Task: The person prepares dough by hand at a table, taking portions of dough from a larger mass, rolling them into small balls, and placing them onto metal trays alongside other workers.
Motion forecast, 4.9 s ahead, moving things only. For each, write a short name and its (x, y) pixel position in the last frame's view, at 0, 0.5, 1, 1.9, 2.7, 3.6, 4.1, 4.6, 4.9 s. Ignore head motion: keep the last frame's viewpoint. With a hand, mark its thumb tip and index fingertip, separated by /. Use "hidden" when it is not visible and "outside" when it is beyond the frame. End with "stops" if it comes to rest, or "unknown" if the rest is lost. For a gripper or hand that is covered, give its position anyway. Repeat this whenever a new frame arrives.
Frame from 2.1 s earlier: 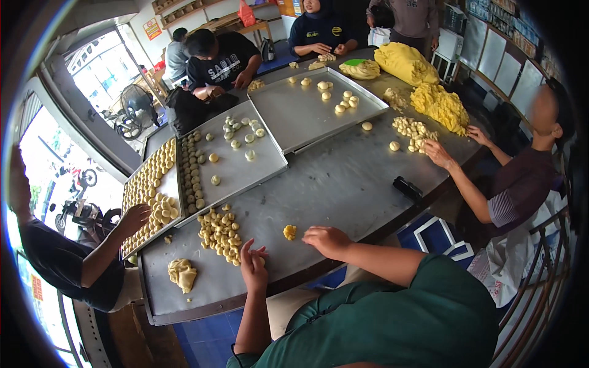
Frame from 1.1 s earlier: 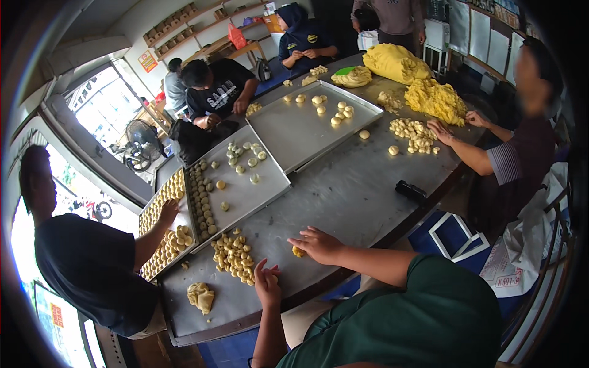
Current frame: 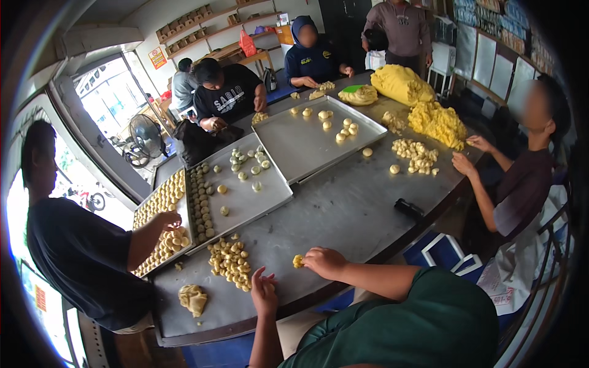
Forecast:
pale dough piece: hidden hidden hidden (266, 262) hidden hidden hidden hidden (276, 279)
left hand: (263, 276)/(264, 268) (267, 278)/(268, 268) (264, 281)/(259, 269) (264, 281)/(257, 271) (255, 282)/(244, 282) (238, 279)/(232, 281) (240, 275)/(230, 266) (278, 281)/(272, 275) (282, 279)/(276, 273)
right hand: (308, 264)/(304, 261) (316, 271)/(310, 265) (322, 269)/(312, 262) (320, 253)/(319, 242) (329, 249)/(325, 237) (321, 253)/(320, 242) (323, 261)/(318, 248) (325, 261)/(318, 254) (312, 257)/(305, 255)

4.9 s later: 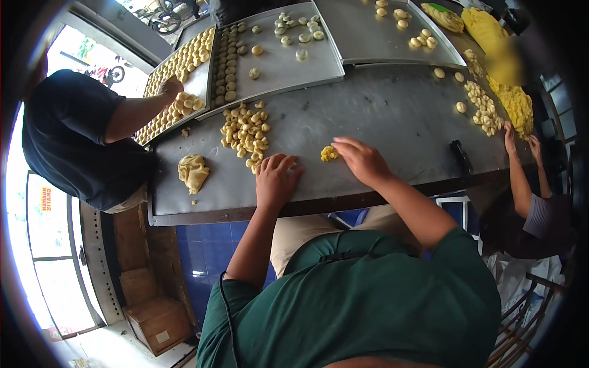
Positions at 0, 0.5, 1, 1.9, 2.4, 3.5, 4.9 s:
pale dough piece: (293, 166) hidden hidden hidden hidden (288, 172) (314, 175)
left hand: (299, 168)/(295, 158) (298, 165)/(297, 158) (303, 167)/(302, 159) (291, 165)/(289, 161) (305, 129)/(299, 135) (281, 163)/(278, 162) (328, 185)/(316, 172)
right hand: (342, 154)/(334, 149) (303, 87)/(304, 89) (342, 134)/(338, 129) (367, 138)/(369, 134) (365, 138)/(365, 134) (352, 151)/(348, 139) (320, 182)/(317, 174)

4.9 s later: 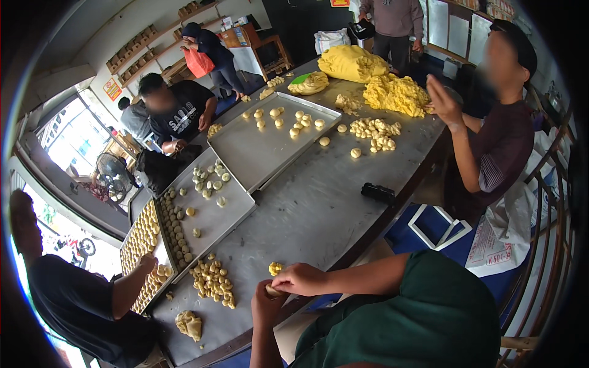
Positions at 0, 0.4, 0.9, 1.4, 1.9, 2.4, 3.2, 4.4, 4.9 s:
small yellow filling lump: (275, 269) (275, 269) (275, 269) (275, 269) (275, 269) hidden hidden (290, 260) (292, 259)
pale dough piece: (273, 290) (266, 292) hidden hidden hidden (250, 305) (256, 150) stops
left hand: (287, 291)/(274, 287) (289, 291)/(274, 286) (296, 295)/(279, 288) (278, 284)/(266, 274) (252, 287)/(234, 276) (249, 293)/(227, 284) (242, 301)/(238, 298) (272, 294)/(267, 286) (276, 289)/(271, 283)
right hand: (278, 292)/(274, 288) (281, 292)/(276, 292) (285, 299)/(286, 295) (271, 282)/(270, 288) (270, 287)/(263, 286) (271, 284)/(265, 271) (287, 270)/(280, 264) (284, 266)/(278, 258) (373, 127)/(381, 122)

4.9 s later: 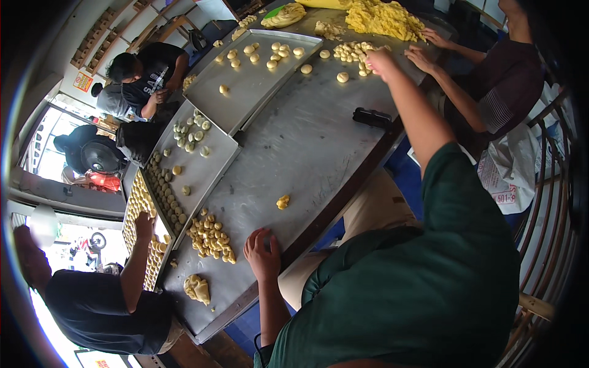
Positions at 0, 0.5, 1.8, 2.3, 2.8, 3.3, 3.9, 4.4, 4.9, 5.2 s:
right hand: (353, 53)/(361, 49) (239, 304)/(211, 288) (372, 43)/(375, 45) (375, 90)/(376, 82) (374, 92)/(375, 91) (373, 82)/(378, 69) (313, 163)/(306, 148) (305, 164)/(303, 160) stops

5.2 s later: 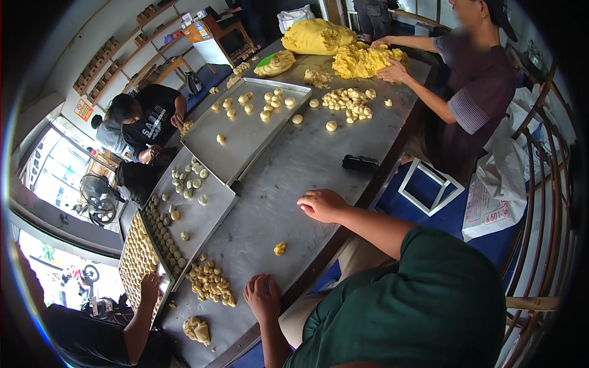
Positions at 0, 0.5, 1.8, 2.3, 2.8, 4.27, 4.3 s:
large yellow filling mound: hidden (390, 59) (390, 59) (390, 59) (302, 165) (253, 216) (257, 215)
left hand: (273, 283)/(267, 277) (273, 282)/(267, 277) (275, 280)/(269, 275) (272, 283)/(266, 278) (274, 279)/(268, 274) (227, 297)/(219, 299) (235, 294)/(228, 295)
right hand: (304, 207)/(301, 204) (304, 206)/(301, 203) (308, 204)/(305, 200) (307, 215)/(305, 212) (328, 117)/(323, 124) (285, 208)/(276, 194) (290, 209)/(281, 199)

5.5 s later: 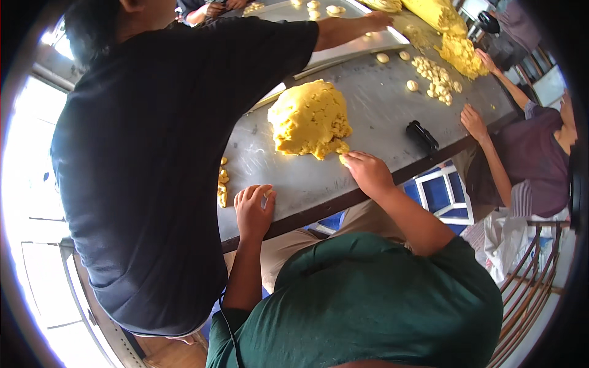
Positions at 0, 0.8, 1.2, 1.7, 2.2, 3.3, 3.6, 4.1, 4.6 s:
pale dough piece: hidden (267, 195) (267, 192) hidden hidden (255, 203) stops
left hand: (273, 195)/(268, 188) (271, 196)/(266, 187) (271, 193)/(266, 186) (269, 193)/(263, 187) (270, 192)/(267, 185) (257, 207)/(256, 205) (264, 158)/(259, 165) (264, 170)/(259, 176) (250, 198)/(245, 195)
right hand: (349, 162)/(344, 150) (340, 161)/(335, 150) (354, 162)/(352, 153) (335, 159)/(328, 146) (338, 151)/(337, 140) (356, 157)/(352, 145) (350, 144)/(349, 132) (339, 156)/(337, 152) (344, 165)/(336, 154)

